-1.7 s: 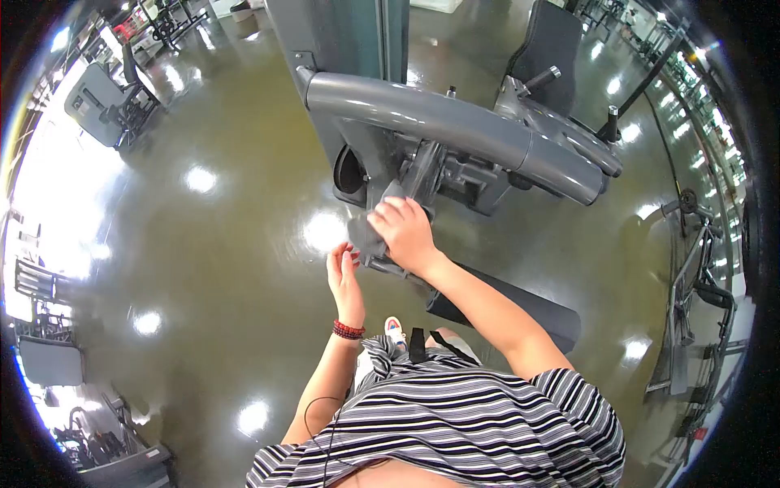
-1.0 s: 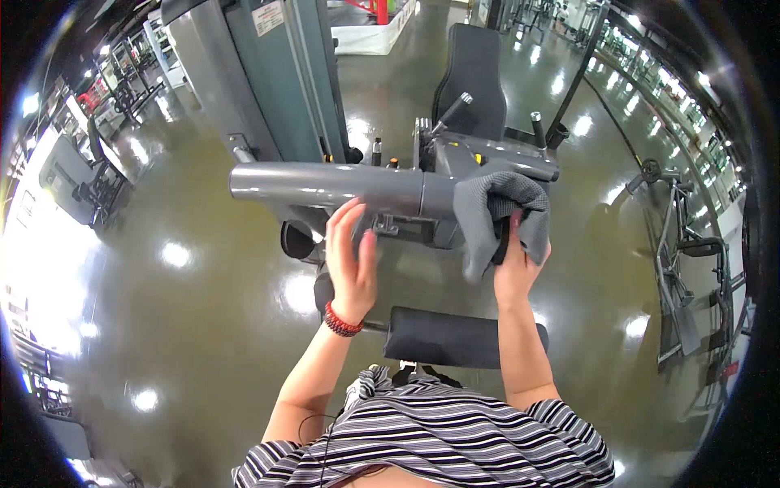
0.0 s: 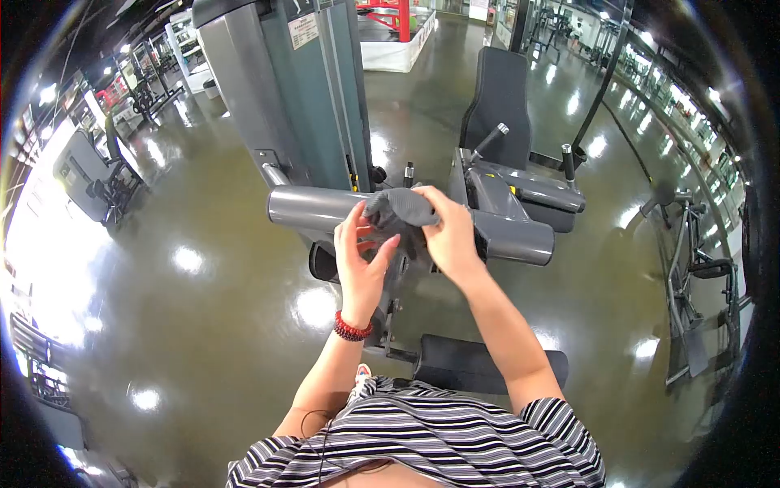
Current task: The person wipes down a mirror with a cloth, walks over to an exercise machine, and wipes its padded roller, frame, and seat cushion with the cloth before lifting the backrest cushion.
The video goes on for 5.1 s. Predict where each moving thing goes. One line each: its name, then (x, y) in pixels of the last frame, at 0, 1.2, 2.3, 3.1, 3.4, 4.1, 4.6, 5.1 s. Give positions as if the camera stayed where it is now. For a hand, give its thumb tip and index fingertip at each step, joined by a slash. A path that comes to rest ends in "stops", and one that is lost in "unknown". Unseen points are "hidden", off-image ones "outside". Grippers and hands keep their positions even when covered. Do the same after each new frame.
dark gray cloth: (400, 215) (297, 216) (400, 268) (381, 270) (374, 270) (294, 211) (283, 189) (302, 208)
left hand: (386, 239)/(362, 207) (291, 182)/(288, 180) (399, 264)/(398, 260) (404, 245)/(402, 236) (373, 269)/(368, 272) (288, 226)/(302, 214) (282, 181)/(281, 177) (307, 198)/(298, 199)
right hand: (422, 217)/(416, 193) (487, 198)/(491, 194) (491, 196)/(492, 194) (494, 196)/(495, 197) (492, 196)/(493, 196) (497, 196)/(498, 195) (513, 200)/(513, 199) (516, 202)/(515, 202)

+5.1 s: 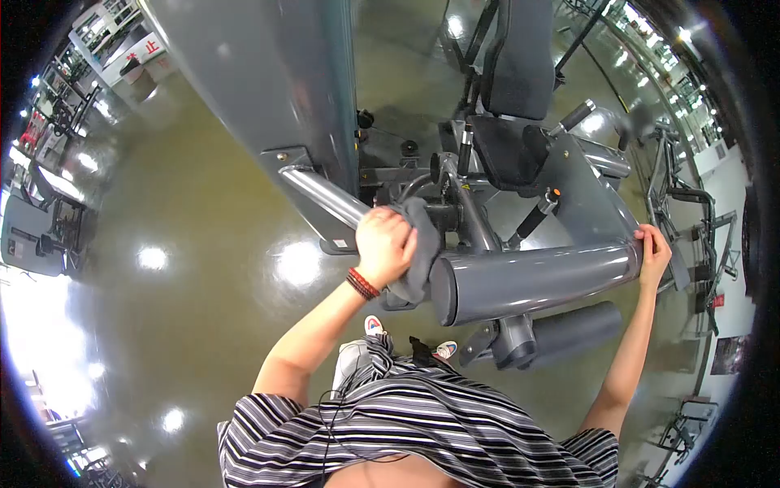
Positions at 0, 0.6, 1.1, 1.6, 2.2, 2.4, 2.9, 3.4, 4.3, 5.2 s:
dark gray cloth: (413, 250) (423, 263) (430, 249) (447, 248) (520, 268) (524, 278) (607, 278) (628, 279) (663, 250) (656, 242)
left hand: (414, 231)/(400, 236) (467, 241)/(456, 247) (460, 245)/(451, 253) (410, 253)/(427, 246) (480, 329)/(527, 298) (496, 322)/(540, 291) (618, 285)/(643, 258) (631, 282)/(648, 256) (662, 255)/(662, 246) (644, 257)/(663, 241)
right hand: (648, 231)/(643, 227) (648, 231)/(643, 230) (648, 230)/(643, 228) (648, 231)/(643, 228) (646, 234)/(644, 229) (646, 234)/(643, 230) (652, 241)/(650, 244) (660, 242)/(659, 237) (660, 288)/(660, 278) (665, 267)/(663, 260)

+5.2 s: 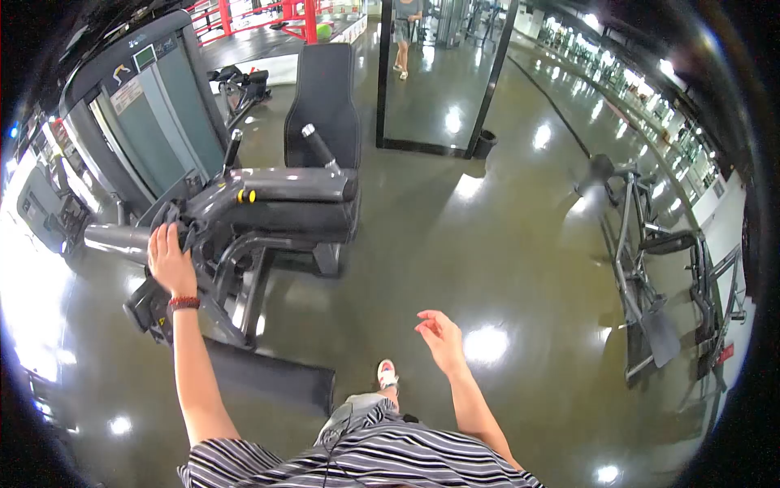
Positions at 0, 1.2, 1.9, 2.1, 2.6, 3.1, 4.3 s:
dark gray cloth: (174, 228) (308, 171) (320, 152) (347, 164) (290, 167) (256, 184) (163, 220)
left hand: (183, 251)/(172, 224) (297, 177)/(293, 171) (290, 133)/(299, 129) (283, 150)/(290, 149) (268, 170)/(264, 158) (242, 183)/(239, 172) (223, 170)/(222, 154)
right hand: (422, 328)/(420, 316) (327, 198)/(317, 160) (333, 170)/(326, 149) (354, 166)/(350, 158) (284, 187)/(291, 174) (235, 175)/(243, 176) (176, 225)/(190, 220)

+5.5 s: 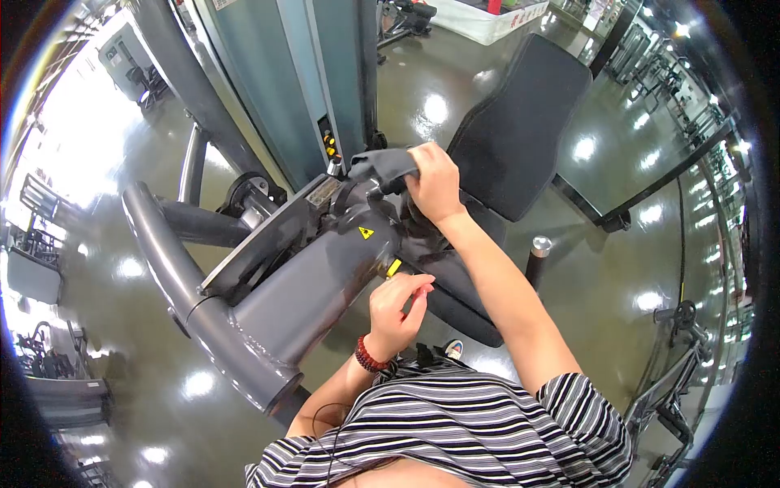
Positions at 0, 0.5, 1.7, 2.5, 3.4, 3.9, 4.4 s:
dark gray cloth: (392, 177) (408, 213) (570, 250) (538, 284) (445, 325) (435, 300) (393, 276)
left hand: (421, 290)/(429, 279) (408, 285)/(417, 275) (501, 295)/(508, 276) (513, 301)/(516, 285) (443, 335)/(438, 315) (415, 294)/(408, 284) (371, 256)/(351, 257)
right hand: (408, 170)/(409, 153) (438, 159)/(418, 169) (561, 268)/(561, 262) (550, 281)/(546, 284) (550, 282)/(550, 261) (533, 295)/(529, 280) (533, 300)/(529, 283)

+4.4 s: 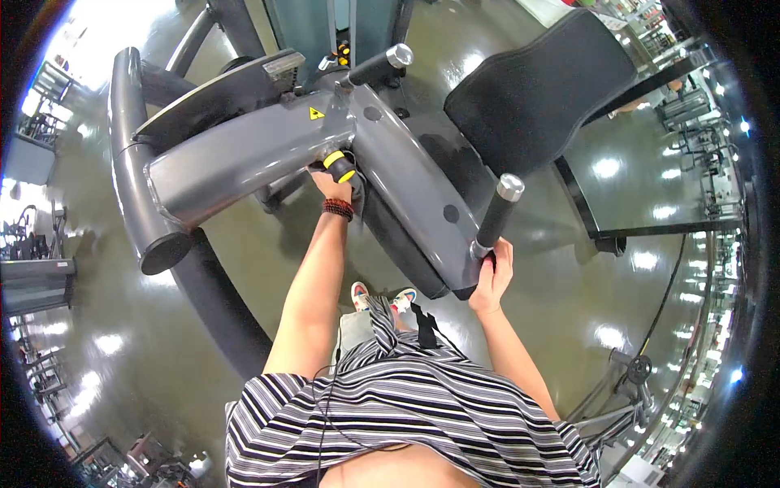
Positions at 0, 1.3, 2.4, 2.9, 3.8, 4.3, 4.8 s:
dark gray cloth: (352, 189) (430, 296) (441, 289) (457, 246) (423, 193) (370, 146) (413, 181)
left hand: (335, 161)/(315, 157) (436, 284)/(434, 261) (430, 254)/(406, 260) (454, 236)/(432, 236) (427, 188)/(404, 183) (373, 139)/(351, 138) (412, 182)/(396, 180)
right hand: (487, 259)/(489, 238) (548, 269)/(553, 252) (552, 170)/(546, 161) (548, 139)/(540, 136) (555, 95)/(550, 80) stops

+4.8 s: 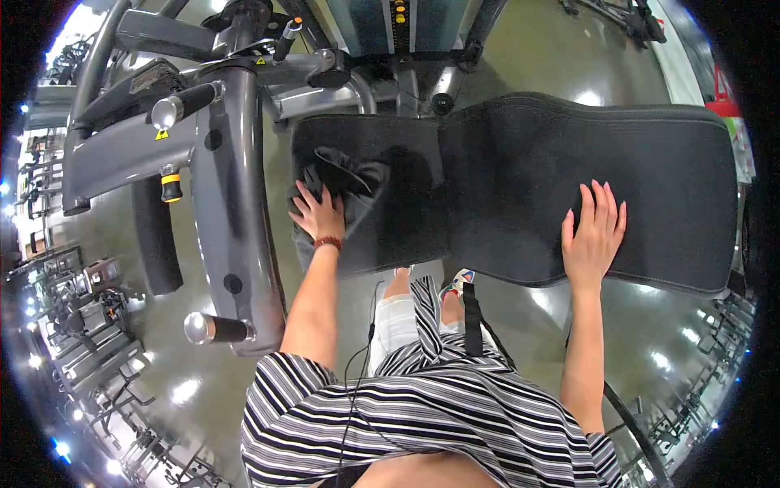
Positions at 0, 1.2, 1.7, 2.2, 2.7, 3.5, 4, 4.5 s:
dark gray cloth: (340, 195) (386, 139) (396, 206) (403, 202) (409, 140) (402, 220) (339, 220) (327, 135)
left hand: (336, 196)/(321, 186) (417, 133)/(414, 115) (434, 213)/(432, 198) (444, 226)/(443, 211) (451, 157)/(452, 126) (440, 245)/(441, 229) (341, 225)/(325, 207) (327, 129)/(313, 114)
right hand: (576, 211)/(587, 186) (593, 217)/(602, 193) (578, 208)/(588, 185) (577, 211)/(587, 187) (589, 216)/(601, 192) (572, 204)/(582, 178) (561, 202)/(570, 177) (573, 211)/(584, 186)

